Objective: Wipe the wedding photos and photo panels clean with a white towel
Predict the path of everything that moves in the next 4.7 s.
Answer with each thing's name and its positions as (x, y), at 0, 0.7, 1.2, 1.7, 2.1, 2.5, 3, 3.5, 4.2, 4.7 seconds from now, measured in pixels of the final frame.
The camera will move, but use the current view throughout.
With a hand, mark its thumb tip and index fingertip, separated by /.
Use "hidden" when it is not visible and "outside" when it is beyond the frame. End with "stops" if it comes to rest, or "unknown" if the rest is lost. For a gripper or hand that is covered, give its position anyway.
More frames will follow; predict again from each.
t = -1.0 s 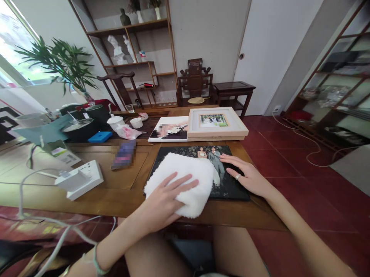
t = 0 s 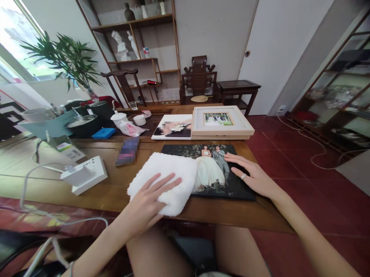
white towel: (165, 182) (167, 150) (181, 184) (180, 152) (193, 180) (190, 164) (198, 158) (202, 182) (212, 168) (208, 185)
left hand: (165, 206)/(161, 216) (178, 163)/(178, 163) (188, 212)/(186, 214) (196, 165)/(195, 161) (206, 210)/(207, 205) (205, 184)/(205, 181) (211, 176)/(211, 171) (217, 211)/(218, 204) (229, 188)/(227, 182) (225, 212)/(226, 204)
right hand: (231, 169)/(222, 160) (232, 169)/(223, 160) (232, 169)/(223, 160) (232, 168)/(222, 160) (232, 169)/(223, 160) (231, 168)/(223, 160) (232, 168)/(222, 159) (232, 169)/(222, 159) (237, 162)/(231, 148) (234, 165)/(224, 159)

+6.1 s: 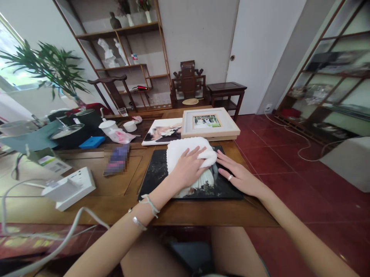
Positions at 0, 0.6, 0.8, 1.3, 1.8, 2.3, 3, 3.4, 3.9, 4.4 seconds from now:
white towel: (190, 155) (198, 199) (195, 182) (191, 165) (189, 183) (182, 163) (173, 162) (179, 177) (170, 167) (172, 171)
left hand: (210, 167)/(209, 161) (218, 235)/(216, 225) (211, 208)/(212, 201) (205, 185)/(205, 181) (203, 209)/(206, 204) (198, 181)/(200, 176) (188, 178)/(189, 174) (193, 202)/(193, 201) (177, 184)/(183, 185) (181, 191)/(184, 191)

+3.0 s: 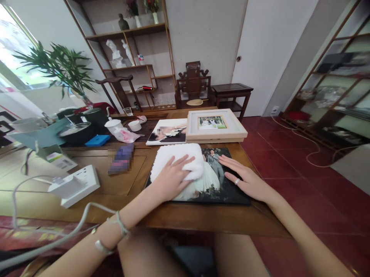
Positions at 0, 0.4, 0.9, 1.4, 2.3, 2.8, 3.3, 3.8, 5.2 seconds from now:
white towel: (177, 163) (183, 179) (174, 168) (176, 173) (166, 162) (165, 168) (162, 162) (163, 175) (150, 154)
left hand: (192, 180)/(193, 176) (197, 205)/(198, 204) (181, 186)/(187, 187) (185, 193)/(188, 194) (165, 176)/(176, 178) (158, 189)/(170, 193) (171, 179)/(171, 183) (175, 195)/(172, 197) (167, 158)/(162, 163)

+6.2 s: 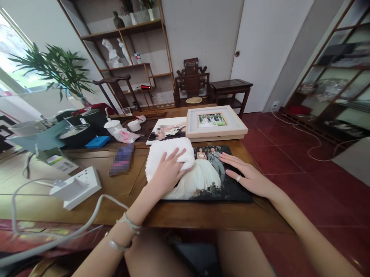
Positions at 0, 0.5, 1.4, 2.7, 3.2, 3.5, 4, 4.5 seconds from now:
white towel: (169, 159) (193, 192) (193, 182) (195, 167) (210, 170) (216, 201) (204, 153) (190, 153)
left hand: (190, 169)/(185, 166) (212, 226)/(211, 219) (212, 205)/(212, 203) (216, 182)/(213, 178) (233, 188)/(230, 184) (244, 232)/(241, 227) (227, 158)/(220, 163) (212, 158)/(206, 163)
right hand: (226, 172)/(217, 158) (226, 172)/(217, 158) (226, 172)/(217, 157) (226, 172)/(218, 158) (235, 162)/(223, 152) (230, 165)/(219, 159) (228, 169)/(218, 159) (228, 169)/(218, 159)

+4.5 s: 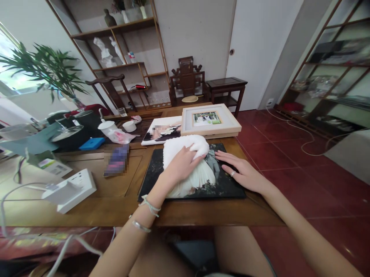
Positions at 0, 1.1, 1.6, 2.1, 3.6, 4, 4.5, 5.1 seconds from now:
white towel: (185, 152) (189, 163) (193, 181) (185, 159) (185, 192) (172, 156) (176, 200) (164, 153)
left hand: (206, 156)/(201, 161) (205, 178)/(205, 177) (212, 198)/(211, 198) (202, 173)/(201, 171) (201, 222)/(199, 217) (189, 171)/(187, 168) (191, 232)/(187, 228) (180, 163)/(179, 160)

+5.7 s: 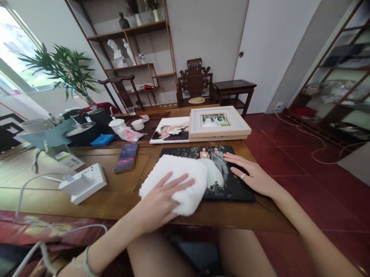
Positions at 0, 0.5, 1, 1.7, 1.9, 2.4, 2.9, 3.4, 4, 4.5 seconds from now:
white towel: (175, 183) (163, 150) (162, 195) (163, 155) (166, 171) (170, 160) (203, 196) (175, 155) (190, 174) (195, 159)
left hand: (180, 210)/(178, 213) (175, 161)/(173, 161) (170, 222)/(162, 232) (179, 165)/(175, 165) (182, 191)/(180, 191) (188, 172)/(186, 169) (220, 226)/(217, 221) (193, 165)/(189, 163) (205, 198)/(204, 196) (214, 174)/(210, 172)

